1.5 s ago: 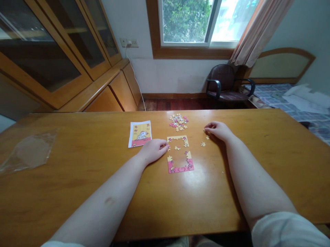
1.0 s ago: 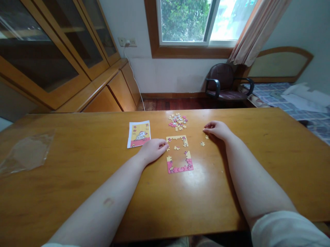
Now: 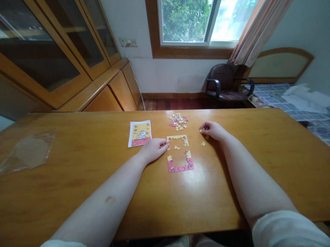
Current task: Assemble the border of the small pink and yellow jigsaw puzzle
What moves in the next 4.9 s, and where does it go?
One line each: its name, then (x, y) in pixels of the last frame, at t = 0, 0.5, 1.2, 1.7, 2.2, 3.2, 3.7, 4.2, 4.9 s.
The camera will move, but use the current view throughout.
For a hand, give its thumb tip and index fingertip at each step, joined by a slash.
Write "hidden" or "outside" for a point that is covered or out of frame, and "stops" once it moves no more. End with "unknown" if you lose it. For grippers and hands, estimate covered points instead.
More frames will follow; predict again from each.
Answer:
yellow puzzle edge piece: (200, 130) (200, 133) (193, 132) (171, 142) stops
left hand: (169, 145)/(168, 149) (169, 145)/(168, 149) (169, 145)/(168, 148) (170, 146)/(171, 143) (166, 143)/(166, 140) (168, 144)/(167, 142) (168, 144)/(167, 141) (167, 145)/(167, 142) (167, 145)/(167, 145)
right hand: (200, 133)/(201, 130) (199, 135)/(200, 133) (194, 134)/(194, 132) (175, 146)/(171, 143) (173, 145)/(170, 143) (172, 147)/(169, 139) (173, 147)/(170, 142) (173, 148)/(171, 146) (173, 148)/(170, 146)

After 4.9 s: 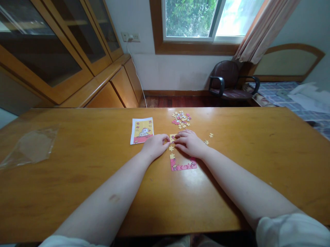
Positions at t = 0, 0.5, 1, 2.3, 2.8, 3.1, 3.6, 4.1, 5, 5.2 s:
yellow puzzle piece: (206, 142) (206, 142) (206, 142) (206, 142) (206, 142) (206, 142) (206, 142) (204, 144) (180, 154) (181, 155)
left hand: (170, 143)/(169, 143) (170, 143)/(169, 142) (170, 142)/(170, 141) (171, 143)/(172, 137) (171, 144)/(174, 136) (171, 142)/(172, 135) (169, 141)/(170, 135) (168, 141)/(168, 133) (169, 141)/(169, 135) (169, 141)/(170, 135)
right hand: (176, 146)/(173, 144) (176, 146)/(173, 143) (176, 147)/(173, 142) (175, 147)/(173, 136) (175, 146)/(173, 137) (175, 146)/(174, 136) (211, 145)/(205, 141) (207, 148)/(207, 146) (181, 159)/(178, 153) (182, 151)/(182, 147)

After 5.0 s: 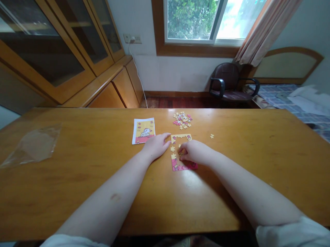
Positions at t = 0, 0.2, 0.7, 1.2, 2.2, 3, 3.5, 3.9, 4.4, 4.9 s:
yellow puzzle piece: (173, 149) (173, 149) (173, 149) (173, 149) (175, 146) (169, 140) (174, 143) stops
left hand: (170, 142)/(170, 135) (170, 142)/(171, 135) (170, 144)/(173, 143) (171, 144)/(174, 142) (175, 147)/(174, 149) (170, 141)/(168, 143) (174, 144)/(173, 146) (174, 144)/(173, 146) (173, 143)/(172, 144) (173, 144)/(174, 143)
right hand: (182, 159)/(179, 154) (183, 151)/(183, 147) (182, 146)/(183, 146) (182, 148)/(182, 146) (179, 149)/(179, 147) (178, 149)/(184, 151) (178, 146)/(177, 146) (178, 146)/(177, 145) (179, 144)/(178, 144) (179, 143)/(179, 144)

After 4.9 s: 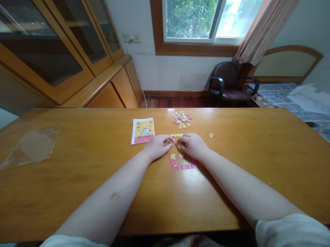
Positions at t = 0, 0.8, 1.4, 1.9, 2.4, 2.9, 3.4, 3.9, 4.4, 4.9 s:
yellow puzzle piece: (174, 142) (172, 140) (171, 150) (173, 150) (173, 148) (173, 148) (173, 145) stops
left hand: (172, 144)/(173, 143) (170, 141)/(171, 142) (169, 151)/(170, 149) (172, 151)/(171, 150) (172, 149)/(171, 148) (170, 150)/(170, 148) (171, 146)/(170, 144) stops
right hand: (179, 142)/(178, 143) (175, 159)/(178, 157) (176, 151)/(176, 152) (178, 148)/(177, 148) stops

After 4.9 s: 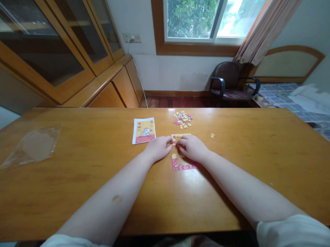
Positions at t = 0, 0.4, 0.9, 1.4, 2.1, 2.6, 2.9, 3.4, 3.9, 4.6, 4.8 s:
yellow puzzle piece: (183, 155) (183, 155) (182, 155) (178, 150) (175, 148) stops
left hand: (171, 145)/(172, 144) (171, 144)/(172, 144) (171, 144)/(173, 144) (175, 152)/(177, 150) (172, 149)/(173, 147) (172, 149)/(173, 147) (172, 149)/(173, 146) (172, 149)/(174, 144) (173, 148)/(174, 145) (172, 146)/(174, 141) (172, 146)/(173, 140)
right hand: (179, 146)/(177, 147) (187, 151)/(182, 152) (187, 156)/(183, 154) (182, 150)/(180, 148) (181, 143)/(181, 143) (191, 130)/(191, 131) (190, 131)/(190, 133) (189, 132)/(189, 134) (179, 151)/(176, 151) (188, 132)/(190, 138) (188, 132)/(191, 139)

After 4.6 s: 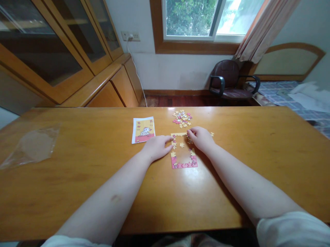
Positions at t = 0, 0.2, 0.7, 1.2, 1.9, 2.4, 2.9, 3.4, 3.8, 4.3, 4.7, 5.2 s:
right hand: (188, 131)/(190, 137) (188, 131)/(191, 138) (187, 131)/(189, 138) (187, 132)/(188, 137) (181, 143)/(184, 143) (180, 147)/(183, 144) (182, 146)/(180, 144) (181, 146)/(180, 144) (182, 149)/(178, 149) (182, 153)/(181, 148) (183, 154)/(184, 151) (184, 155)/(183, 153)

